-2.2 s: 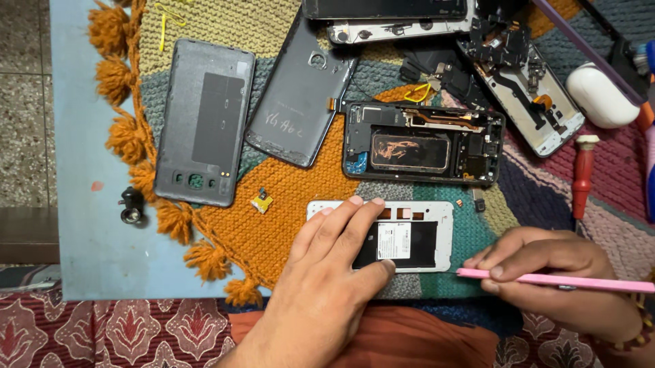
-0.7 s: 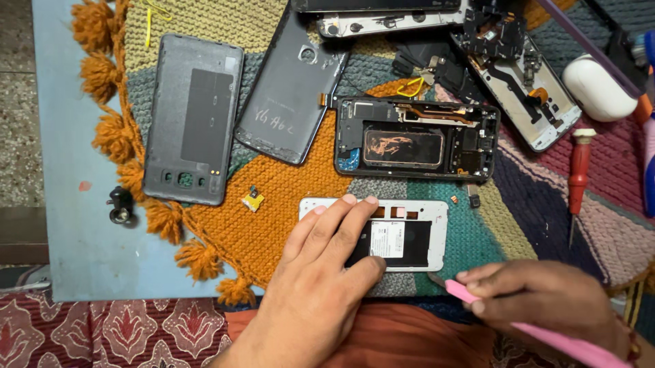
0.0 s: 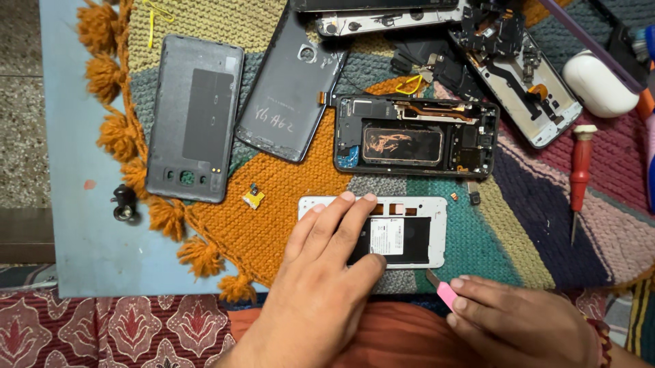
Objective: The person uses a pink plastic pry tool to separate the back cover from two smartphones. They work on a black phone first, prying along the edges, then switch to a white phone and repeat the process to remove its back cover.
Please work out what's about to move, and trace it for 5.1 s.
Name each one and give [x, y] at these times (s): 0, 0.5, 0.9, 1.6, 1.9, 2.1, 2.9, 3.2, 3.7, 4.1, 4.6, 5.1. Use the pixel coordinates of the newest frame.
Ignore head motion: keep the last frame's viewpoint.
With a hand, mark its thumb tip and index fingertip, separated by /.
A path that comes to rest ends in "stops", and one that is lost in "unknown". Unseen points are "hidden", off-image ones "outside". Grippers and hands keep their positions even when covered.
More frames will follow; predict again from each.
pink utility knife: [450, 297] [448, 295] [451, 301] [523, 306] [532, 292] [522, 293] [524, 284] [547, 261] [557, 251] [566, 257] [563, 259] [559, 294]
white phone midframe cover: [372, 232] [371, 232] [370, 233] [377, 253] [379, 255] [380, 255] [384, 253] [385, 254] [390, 256] [397, 261] [401, 263] [397, 257]
phone body with white-labelled battery: [381, 236] [379, 235] [379, 236] [387, 255] [388, 257] [389, 257] [392, 256] [393, 256] [394, 260] [397, 266] [401, 268] [399, 262]
left hand: [370, 279]/[371, 264] [400, 279]/[398, 260] [404, 275]/[395, 268] [410, 295]/[388, 241] [408, 298]/[386, 245] [408, 298]/[385, 247] [415, 301]/[387, 248] [410, 299]/[383, 255] [409, 298]/[376, 268] [414, 305]/[369, 285] [416, 305]/[379, 266] [417, 299]/[378, 255]
right hand: [467, 333]/[457, 318] [463, 327]/[452, 314] [466, 328]/[455, 317] [470, 265]/[500, 266] [475, 260]/[504, 254] [469, 266]/[494, 247] [464, 248]/[485, 245] [484, 233]/[495, 232] [504, 231]/[511, 230] [515, 244]/[528, 239] [514, 249]/[523, 251] [505, 265]/[535, 265]

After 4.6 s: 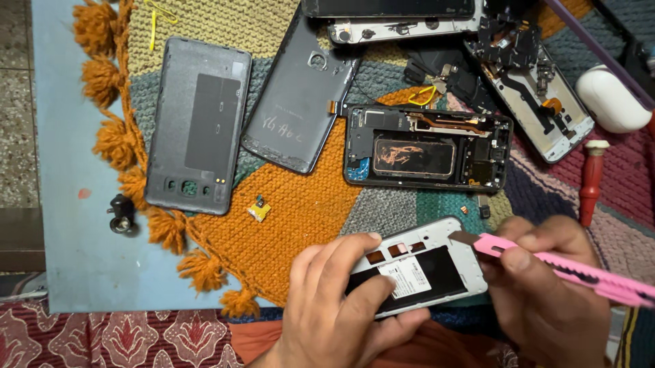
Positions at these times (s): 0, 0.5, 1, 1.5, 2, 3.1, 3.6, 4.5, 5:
pink utility knife: [568, 270] [564, 305] [577, 287] [574, 268] [578, 268] [504, 293] [538, 289] [584, 270] [583, 243]
white phone midframe cover: [405, 272] [402, 266] [403, 267] [406, 273] [396, 273] [387, 255] [386, 256] [395, 272] [396, 269]
phone body with white-labelled battery: [405, 277] [404, 271] [405, 272] [406, 278] [406, 278] [396, 258] [395, 259] [402, 276] [403, 273]
left hand: [420, 315]/[384, 275] [421, 308]/[383, 264] [422, 308]/[384, 267] [424, 311]/[383, 270] [424, 303]/[413, 227] [422, 282]/[426, 212] [424, 285]/[422, 217] [462, 293]/[445, 215] [459, 301]/[451, 221]
right hand: [519, 259]/[527, 261] [509, 275]/[539, 276] [525, 266]/[540, 258] [532, 261]/[539, 250] [533, 259]/[542, 260] [461, 257]/[483, 257] [479, 240]/[493, 231] [534, 261]/[553, 261] [536, 240]/[541, 229]

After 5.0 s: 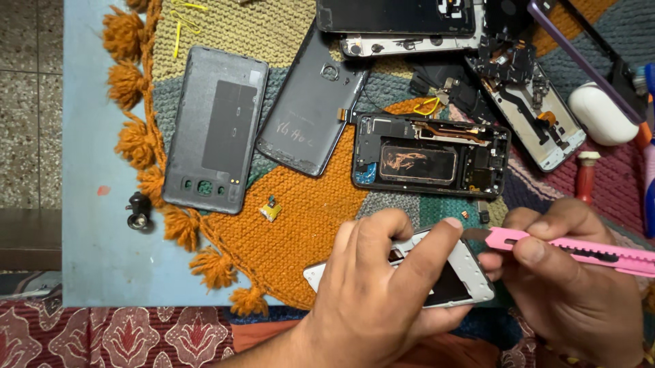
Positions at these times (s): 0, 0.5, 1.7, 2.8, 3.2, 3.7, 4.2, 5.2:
pink utility knife: [578, 250] [582, 257] [473, 267] [477, 271] [479, 282] [482, 297] [427, 313] [492, 229]
white phone midframe cover: [399, 272] [399, 262] [389, 257] [397, 260] [385, 251] [377, 251] [347, 247] [380, 245]
phone body with white-labelled battery: [406, 276] [405, 263] [394, 260] [395, 256] [388, 250] [382, 250] [347, 248] [382, 243]
black opened phone chassis: [431, 155] [431, 155] [431, 155] [431, 155] [431, 155] [431, 155] [431, 155] [444, 133]
left hand: [460, 305]/[453, 226] [455, 292]/[448, 210] [369, 317]/[341, 236] [356, 309]/[340, 229] [336, 290]/[315, 221] [321, 265]/[305, 211] [314, 250]/[290, 196] [388, 272]/[428, 202]
right hand: [534, 247]/[538, 237] [535, 245]/[543, 241] [430, 253]/[430, 208] [436, 252]/[437, 216] [432, 260]/[435, 223] [432, 266]/[433, 239] [397, 325]/[391, 305] [453, 199]/[474, 175]

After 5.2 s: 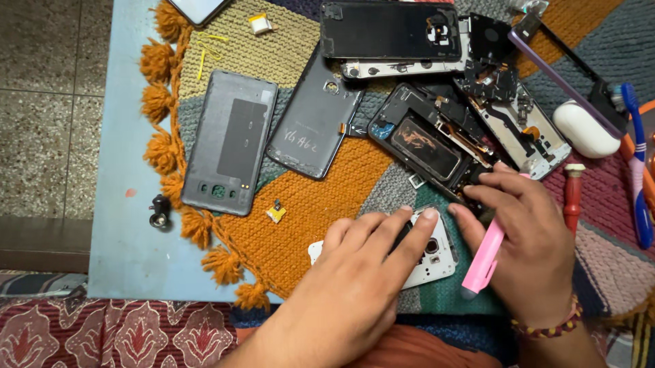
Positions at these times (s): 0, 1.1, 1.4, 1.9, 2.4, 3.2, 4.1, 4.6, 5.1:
pink utility knife: [491, 240] [556, 306] [553, 306] [557, 320] hidden hidden [463, 356] [459, 351] [451, 358]
white phone midframe cover: [383, 256] [367, 231] [321, 203] [329, 204] [315, 180] stops
phone body with white-labelled battery: [384, 251] [386, 258] [386, 258] [386, 258] [386, 258] [389, 257] [399, 257] stops
left hand: [390, 280]/[426, 211] [352, 284]/[337, 197] [296, 214]/[324, 196] [306, 204]/[311, 160] [300, 206]/[292, 161] [331, 312]/[314, 263] [359, 320]/[345, 257] stops
right hand: [454, 211]/[472, 188] [498, 266]/[512, 251] [496, 266]/[510, 253] [506, 329]/[516, 310] outside outside [437, 345]/[458, 339] [421, 347]/[441, 337] [437, 355]/[431, 336]

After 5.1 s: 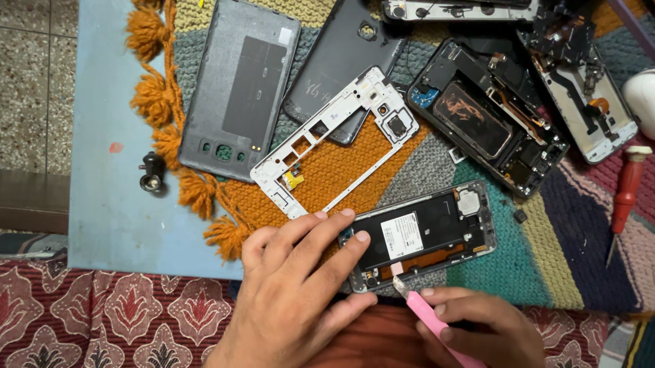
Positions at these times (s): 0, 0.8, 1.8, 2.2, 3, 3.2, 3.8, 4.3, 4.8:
pink utility knife: [452, 337] [435, 338] [437, 339] [437, 339] [437, 339] [437, 339] [435, 336] stops
left hand: [369, 301]/[361, 236] [370, 301]/[361, 237] [369, 301]/[361, 235] [370, 303]/[362, 237] [371, 303]/[363, 237] [371, 303]/[363, 237] [376, 302]/[371, 244] [375, 304]/[367, 240] [375, 305]/[366, 242]
right hand: [437, 334]/[434, 315] [411, 329]/[431, 332] [413, 323]/[435, 326] [412, 323]/[434, 335] [410, 329]/[428, 335] [410, 326]/[430, 333] [410, 323]/[427, 327] [407, 320]/[429, 327] [406, 316]/[424, 322]

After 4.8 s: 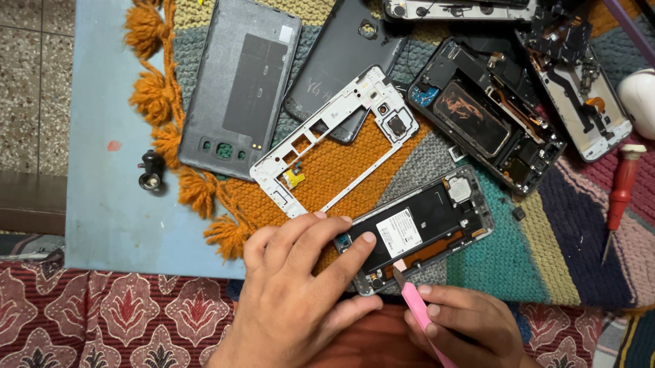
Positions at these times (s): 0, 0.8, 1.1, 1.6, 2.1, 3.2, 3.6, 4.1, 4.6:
left hand: [376, 304]/[367, 241] [372, 305]/[373, 243] [385, 315]/[396, 259] [387, 297]/[394, 273] [394, 295]/[388, 280] [385, 306]/[394, 254] [383, 310]/[393, 256] [387, 307]/[392, 273] [393, 296]/[391, 272]

